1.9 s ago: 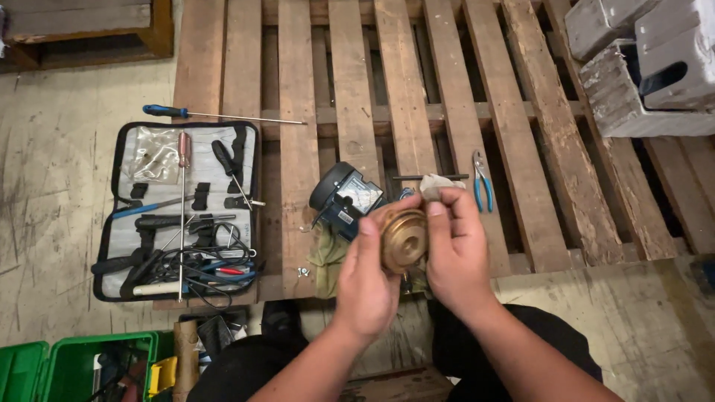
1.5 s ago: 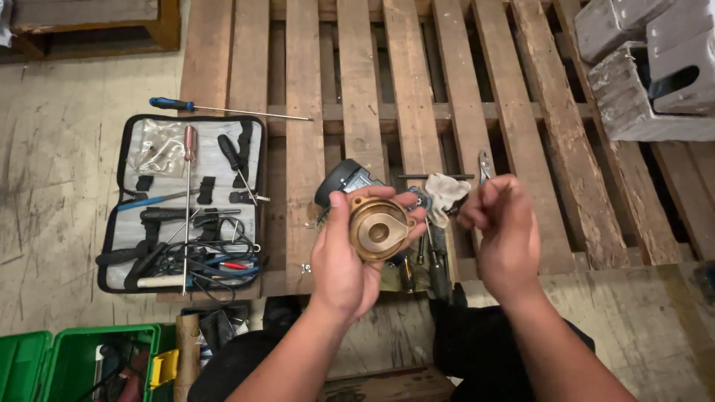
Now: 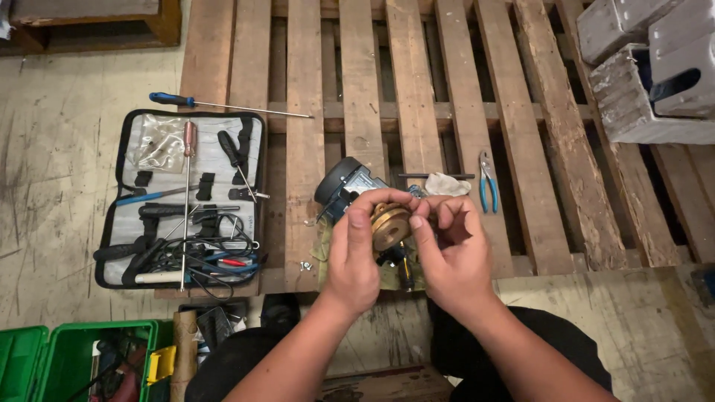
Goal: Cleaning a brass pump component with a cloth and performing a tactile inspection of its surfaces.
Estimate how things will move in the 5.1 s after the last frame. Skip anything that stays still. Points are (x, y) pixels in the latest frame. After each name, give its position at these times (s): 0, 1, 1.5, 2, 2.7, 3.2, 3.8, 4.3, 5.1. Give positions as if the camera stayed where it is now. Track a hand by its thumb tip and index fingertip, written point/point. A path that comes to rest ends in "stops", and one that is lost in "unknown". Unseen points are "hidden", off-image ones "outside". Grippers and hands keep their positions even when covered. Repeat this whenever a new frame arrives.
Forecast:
round brass pump cover: (389, 227) (379, 220) (391, 226) (378, 216) (395, 237) (405, 234) (402, 234) (400, 236) (398, 239)
small gray cloth piece: hidden hidden hidden (407, 255) (448, 230) (445, 242) (473, 212) (443, 250) (433, 227)
left hand: (349, 210)/(408, 201) (346, 211)/(388, 192) (352, 198)/(407, 198) (343, 181)/(384, 183) (387, 212)/(396, 214) (391, 213)/(411, 201) (416, 234)/(425, 214) (423, 245)/(416, 203) (412, 237)/(412, 203)
right hand: (417, 218)/(441, 229) (399, 228)/(424, 244) (421, 216)/(449, 225) (411, 263)/(434, 275) (456, 234)/(483, 234) (435, 245)/(464, 243) (496, 213)/(458, 224) (437, 232)/(436, 224) (433, 236)/(422, 232)

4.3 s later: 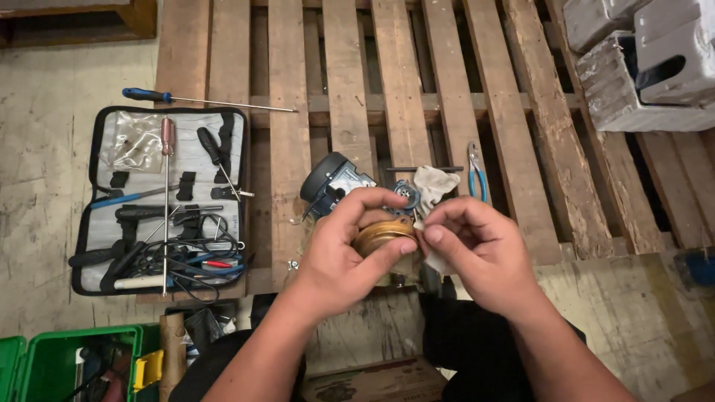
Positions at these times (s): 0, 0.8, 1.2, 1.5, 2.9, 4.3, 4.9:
round brass pump cover: (385, 236) (384, 239) (400, 217) (392, 237) (370, 217) (374, 209) (372, 208)
small gray cloth piece: (431, 248) (421, 224) (431, 188) (420, 220) (406, 199) (409, 195) (409, 203)
left hand: (410, 245)/(401, 201) (398, 236)/(399, 200) (395, 211)/(397, 192) (414, 239)/(412, 218) (381, 200)/(374, 182) (386, 192)/(384, 179) (384, 195)/(382, 182)
right hand: (425, 230)/(423, 221) (421, 234)/(410, 229) (429, 198)/(427, 186) (422, 229)/(430, 210) (410, 206)/(395, 178) (414, 202)/(412, 176) (409, 211)/(408, 178)

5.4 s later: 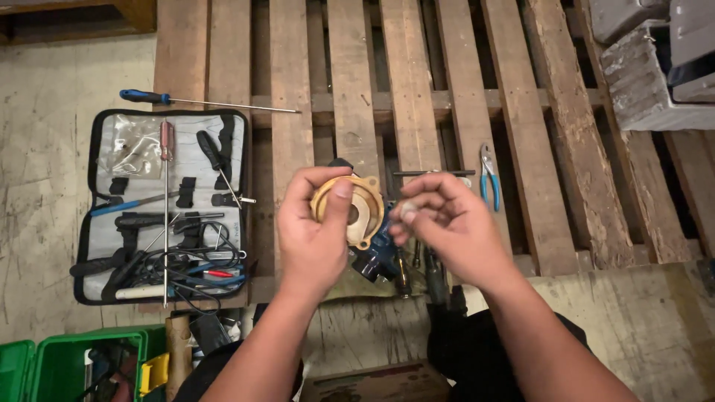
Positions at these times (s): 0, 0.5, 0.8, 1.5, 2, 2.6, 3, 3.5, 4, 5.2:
round brass pump cover: (351, 211) (362, 212) (364, 210) (367, 213) (369, 216) (367, 209) (371, 214) (378, 222) (377, 226) (377, 228)
small gray cloth piece: (407, 211) (400, 208) (405, 215) (407, 208) (407, 205) (418, 209) (409, 202) (418, 211) (416, 216) (417, 223)
left hand: (339, 183)/(343, 171) (359, 188)/(358, 174) (365, 189)/(362, 174) (359, 193)/(362, 180) (354, 202)/(356, 186) (347, 191)/(351, 173) (355, 195)/(359, 178) (365, 202)/(367, 187) (368, 205)/(370, 188) (376, 206)/(377, 191)
right hand: (407, 217)/(405, 188) (403, 199)/(407, 184) (407, 200)/(411, 185) (399, 206)/(391, 196) (405, 199)/(391, 197) (412, 198)/(409, 181) (405, 202)/(400, 202) (412, 212)/(400, 205) (408, 220)/(397, 219) (408, 222)/(400, 220)

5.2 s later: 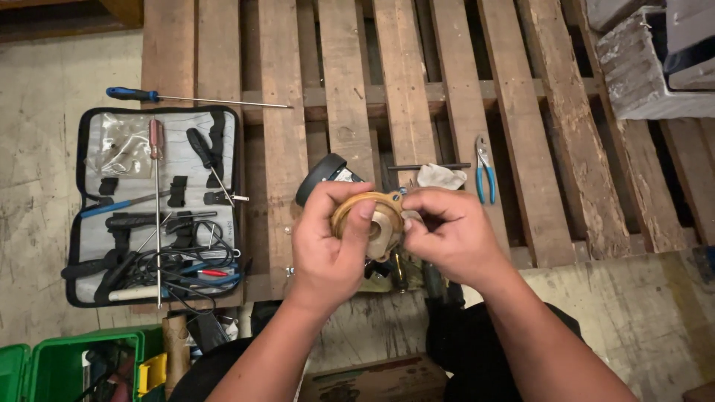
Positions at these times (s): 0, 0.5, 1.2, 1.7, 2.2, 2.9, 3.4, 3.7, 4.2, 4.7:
round brass pump cover: (369, 224) (362, 221) (360, 218) (364, 222) (376, 228) (361, 221) (381, 225) (378, 223) (383, 227) (368, 209)
small gray cloth piece: (410, 218) (404, 214) (403, 224) (402, 212) (408, 211) (400, 223) (407, 201) (417, 204) (412, 202) (430, 194)
left hand: (366, 202)/(368, 187) (347, 199)/(354, 185) (342, 196)/(347, 181) (351, 195)/(356, 181) (372, 207)/(375, 193) (342, 196)/(354, 183) (384, 206)/(381, 232) (371, 203)/(378, 227) (379, 207)/(382, 235) (355, 189)/(366, 213)
right hand: (402, 218)/(393, 215) (401, 220)/(389, 206) (390, 228)/(380, 210) (400, 214)/(390, 213) (405, 213)/(399, 219) (390, 226)/(380, 212) (410, 195)/(395, 193) (406, 203)/(391, 193) (409, 204)/(395, 194) (419, 194)/(413, 184)

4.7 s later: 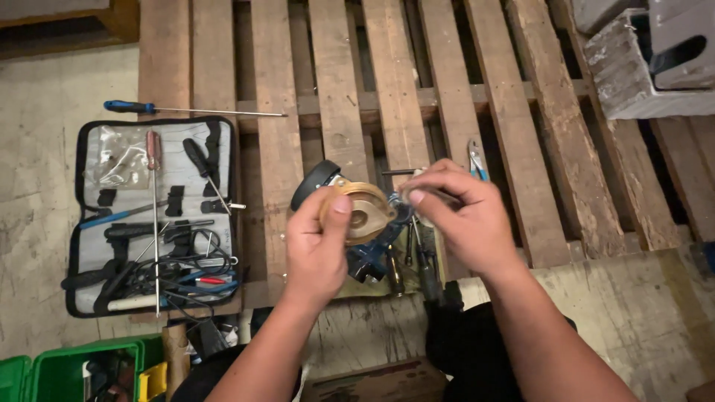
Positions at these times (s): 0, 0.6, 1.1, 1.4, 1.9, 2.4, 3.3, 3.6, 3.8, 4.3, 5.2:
round brass pump cover: (357, 213) (362, 218) (357, 214) (354, 216) (347, 216) (353, 223) (367, 228) (370, 226) (370, 227) (373, 230) (366, 228)
small gray cloth piece: (419, 197) (402, 201) (405, 204) (394, 206) (385, 202) (389, 207) (390, 202) (396, 210) (394, 210) (400, 203) (391, 217)
left hand: (344, 194)/(356, 217) (345, 200)/(362, 199) (338, 200)/(355, 199) (340, 200)/(359, 202) (324, 201)/(345, 203) (340, 202)/(356, 210) (366, 215)/(370, 224) (372, 214)/(379, 221) (373, 213)/(378, 223) (369, 209)/(376, 221) (369, 220)/(372, 225)
right hand: (408, 197)/(402, 187) (398, 196)/(401, 186) (399, 201)/(402, 186) (393, 204)/(389, 226) (387, 209)/(376, 212) (390, 213)/(391, 232) (391, 207)/(388, 201) (401, 215)/(398, 213) (402, 214)/(397, 210) (399, 200)/(391, 187) (403, 218)/(388, 205)

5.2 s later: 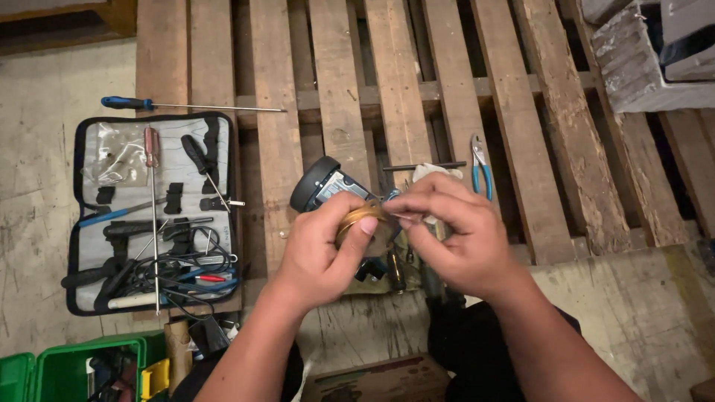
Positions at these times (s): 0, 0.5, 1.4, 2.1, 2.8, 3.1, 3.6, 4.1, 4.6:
round brass pump cover: (365, 228) (361, 228) (373, 228) (367, 224) (344, 202) (357, 207) (361, 212) (357, 220) (347, 220)
small gray cloth piece: (391, 217) (393, 221) (406, 214) (401, 212) (428, 193) (403, 201) (402, 200) (394, 200) (388, 219)
left hand: (368, 220)/(371, 225) (362, 214)/(366, 220) (371, 210)/(381, 219) (369, 204)/(382, 213) (321, 184)/(343, 186) (356, 204)/(346, 188) (350, 204)/(348, 195) (365, 201)/(359, 205) (347, 195)/(351, 202)
right hand: (403, 218)/(388, 204) (394, 211)/(388, 204) (411, 219)/(410, 209) (410, 217)/(411, 206) (427, 193)/(423, 190) (406, 198)/(411, 191) (404, 197)/(391, 177) (395, 199)/(381, 181) (387, 213)/(389, 217)

